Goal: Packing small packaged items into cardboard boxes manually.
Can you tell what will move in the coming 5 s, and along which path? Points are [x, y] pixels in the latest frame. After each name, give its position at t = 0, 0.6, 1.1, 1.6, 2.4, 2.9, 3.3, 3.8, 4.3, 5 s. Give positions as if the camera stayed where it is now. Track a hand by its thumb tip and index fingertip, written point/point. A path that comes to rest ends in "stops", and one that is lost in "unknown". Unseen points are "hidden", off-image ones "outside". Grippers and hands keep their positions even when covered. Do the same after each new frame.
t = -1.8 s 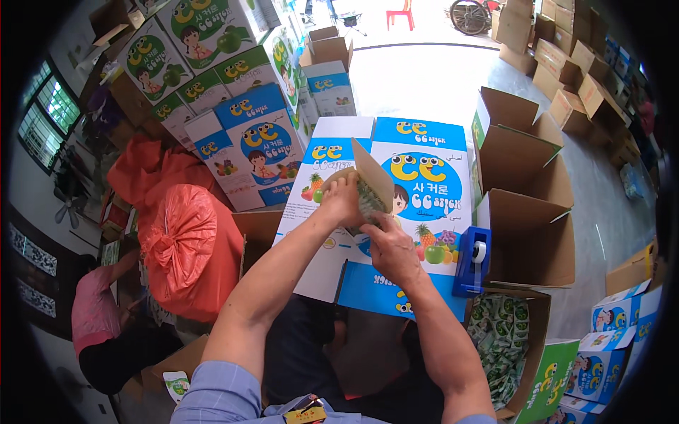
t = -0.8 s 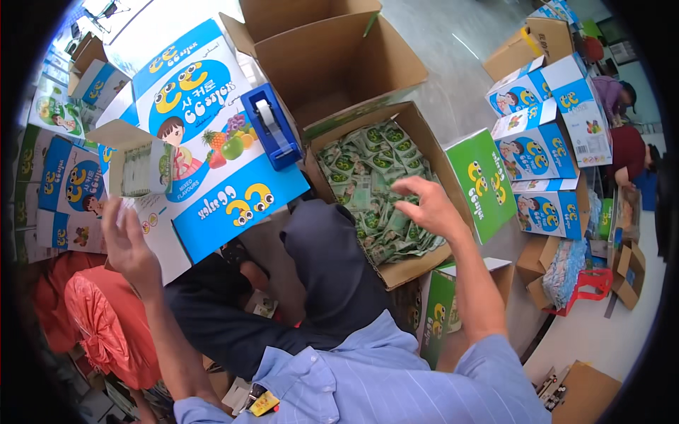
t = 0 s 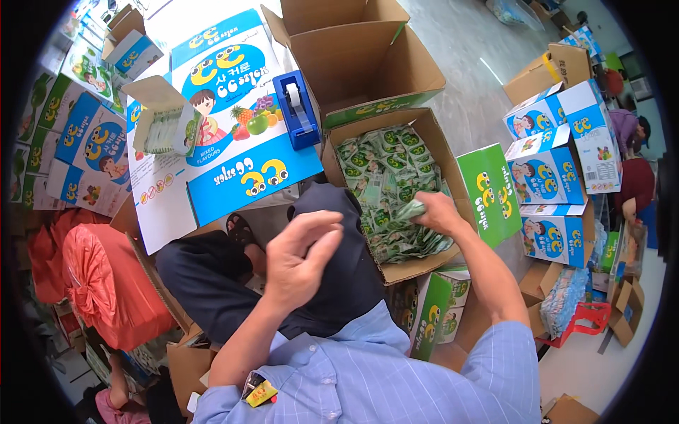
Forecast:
stack of green-and-white sachets: [414, 210] [423, 201] [455, 229] [371, 248] [287, 245] [290, 256] [294, 262] [342, 257] [360, 244] [289, 237]
handful of green-and-white sachets: hidden hidden hidden hidden hidden hidden [434, 232] [441, 184] [384, 208] hidden
left hand: [340, 240]/[339, 217] [407, 207]/[415, 206] [393, 225]/[402, 217] [380, 267]/[377, 237] [313, 258]/[300, 227] [296, 265]/[296, 239] [301, 270]/[302, 243] [358, 262]/[362, 237] [388, 283]/[380, 247] [287, 245]/[293, 211]
right hand: [420, 220]/[420, 211] [431, 220]/[433, 199] [460, 232]/[462, 207] [353, 280]/[386, 217] [409, 239]/[397, 206] [431, 238]/[424, 236] [437, 227]/[434, 223] [454, 191]/[451, 184] [394, 239]/[399, 220] [421, 218]/[434, 202]

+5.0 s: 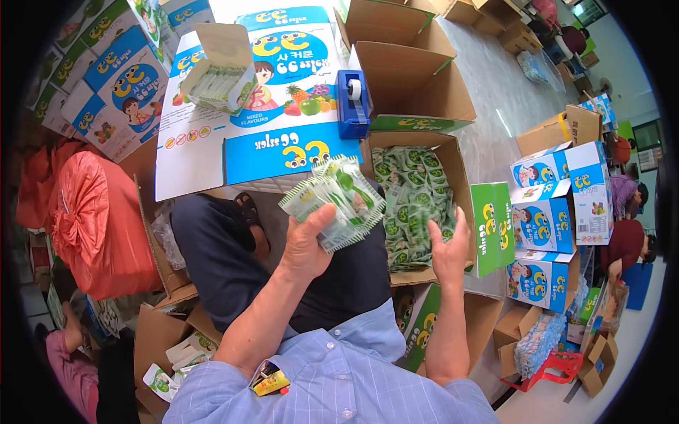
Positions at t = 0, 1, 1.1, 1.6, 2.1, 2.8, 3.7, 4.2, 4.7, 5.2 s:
stack of green-and-white sachets: [333, 204] [323, 220] [322, 220] [318, 220] [312, 229] [351, 268] [285, 126] [283, 131] [281, 122] [224, 101]
left hand: [333, 209]/[340, 183] [325, 229]/[322, 206] [326, 231]/[324, 208] [318, 221]/[318, 201] [319, 237]/[325, 212] [358, 285]/[342, 237] [299, 158]/[259, 107] [292, 153]/[261, 110] [293, 140]/[269, 111] [210, 126]/[248, 89]
right hand: [437, 221]/[448, 211] [388, 215]/[382, 203] [379, 219]/[375, 206] [426, 204]/[426, 191] [339, 208]/[347, 180] [391, 250]/[363, 220] [305, 94]/[284, 100] [295, 104]/[286, 102] [292, 102]/[280, 103] [251, 76]/[250, 67]

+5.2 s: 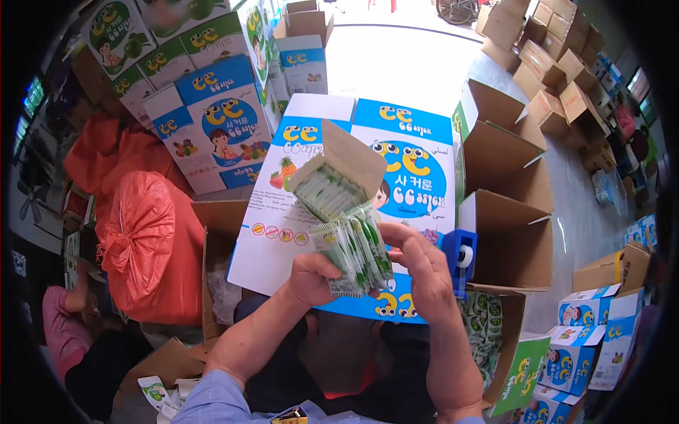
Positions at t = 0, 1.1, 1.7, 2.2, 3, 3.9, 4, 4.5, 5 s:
stack of green-and-white sachets: [352, 252] [359, 253] [363, 254] [366, 257] [370, 258] stops
left hand: [329, 275]/[376, 236] [323, 267]/[370, 247] [325, 264]/[372, 245] [331, 267]/[376, 248] [335, 269]/[378, 250] [342, 273]/[381, 253] [341, 274]/[381, 253] [343, 272]/[383, 250] [342, 274]/[375, 249]
right hand: [396, 257]/[389, 219] [380, 267]/[385, 247] [385, 266]/[389, 250] [381, 273]/[391, 253] [380, 272]/[395, 255] [378, 275]/[398, 256] [378, 275]/[398, 256] [371, 281]/[399, 255] [371, 282]/[397, 254]

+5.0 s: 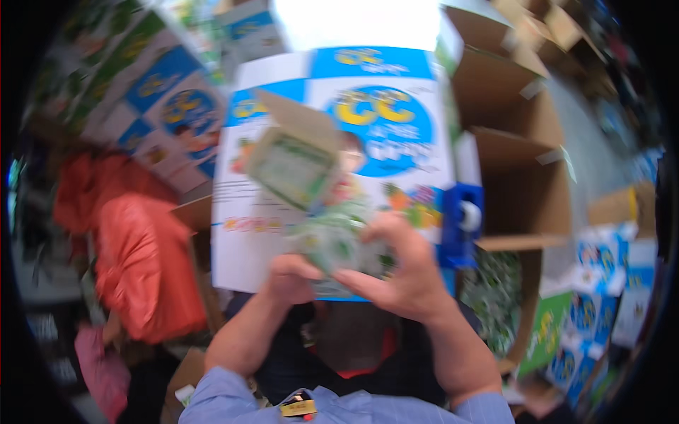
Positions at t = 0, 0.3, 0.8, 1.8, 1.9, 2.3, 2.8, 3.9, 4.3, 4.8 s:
stack of green-and-white sachets: [337, 244] [305, 238] [338, 256] [364, 260] [368, 259] [363, 259] [358, 261] [359, 260] [390, 307] [372, 243]
a few green-and-white sachets: hidden hidden hidden [507, 293] [502, 296] hidden hidden hidden [465, 273] hidden
left hand: [304, 271]/[342, 227] [286, 247]/[309, 213] [309, 257]/[342, 220] [338, 266]/[366, 231] [341, 265]/[369, 231] [338, 265]/[367, 231] [332, 266]/[360, 232] [342, 267]/[368, 236] [395, 337]/[403, 293] [388, 281]/[348, 210]
right hand: [338, 277]/[362, 237] [348, 290]/[384, 222] [478, 279]/[491, 265] [512, 292]/[511, 285] [502, 295]/[503, 289] [475, 310]/[481, 298] [509, 257]/[515, 256] [512, 255]/[519, 249] [465, 287]/[463, 263] [406, 214]/[375, 210]

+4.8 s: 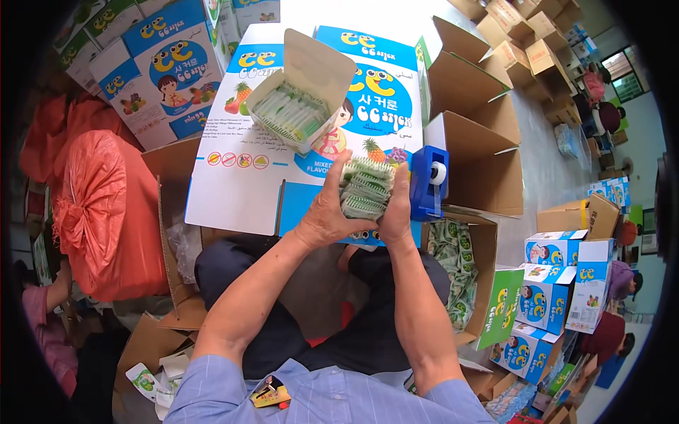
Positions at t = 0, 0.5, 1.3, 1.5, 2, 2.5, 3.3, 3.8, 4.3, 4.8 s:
small green-and-white display box: [297, 102] [297, 102] [297, 102] [297, 102] [297, 102] [306, 100] [305, 100] [305, 103] [314, 121] [317, 119]
stack of green-and-white sachets: [366, 189] [372, 193] [364, 190] [367, 189] [293, 131] [300, 104] [303, 108] [300, 112] [314, 130] [316, 128]
left hand: [376, 226]/[351, 154] [370, 218]/[349, 156] [366, 216]/[347, 156] [374, 219]/[351, 161] [325, 173]/[283, 113] [303, 123]/[274, 84] [319, 114]/[299, 80] [275, 103]/[271, 97] [341, 156]/[324, 117] [353, 161]/[344, 120]
right hand: [398, 168]/[371, 161] [414, 167]/[376, 165] [389, 168]/[364, 160] [391, 168]/[364, 160] [385, 114]/[363, 117] [348, 99]/[339, 97] [330, 105]/[325, 96] [335, 120]/[340, 103] [365, 119]/[353, 110] [365, 118]/[349, 112]

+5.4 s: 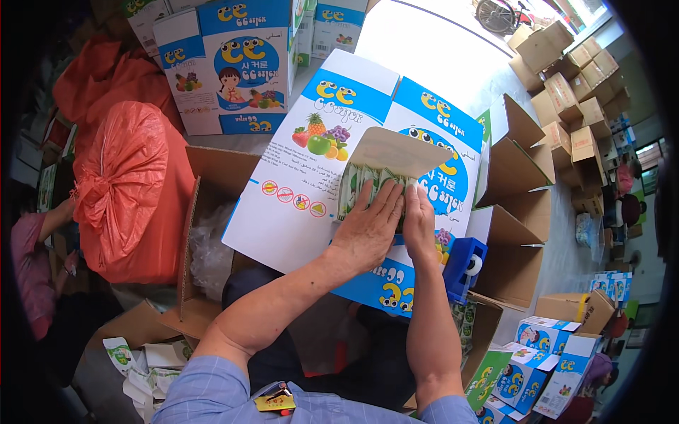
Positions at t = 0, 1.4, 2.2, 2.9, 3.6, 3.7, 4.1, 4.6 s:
small green-and-white display box: [384, 185] [377, 206] [377, 249] [371, 269] [378, 253] [378, 252] [378, 251] [378, 261]
stack of green-and-white sachets: [377, 193] [375, 211] hidden hidden hidden hidden hidden hidden
left hand: [395, 236]/[402, 200] [346, 178]/[356, 178] [353, 229]/[352, 187] [352, 277]/[375, 257] [351, 285]/[374, 282] [353, 286]/[374, 282] [359, 278]/[371, 269] [360, 278]/[374, 264]
right hand: [417, 187]/[405, 178] [416, 203]/[407, 194] [406, 238]/[409, 205] [393, 287]/[389, 257] [383, 294]/[378, 286] [383, 291]/[380, 282] [389, 282]/[386, 271] [390, 285]/[390, 274]

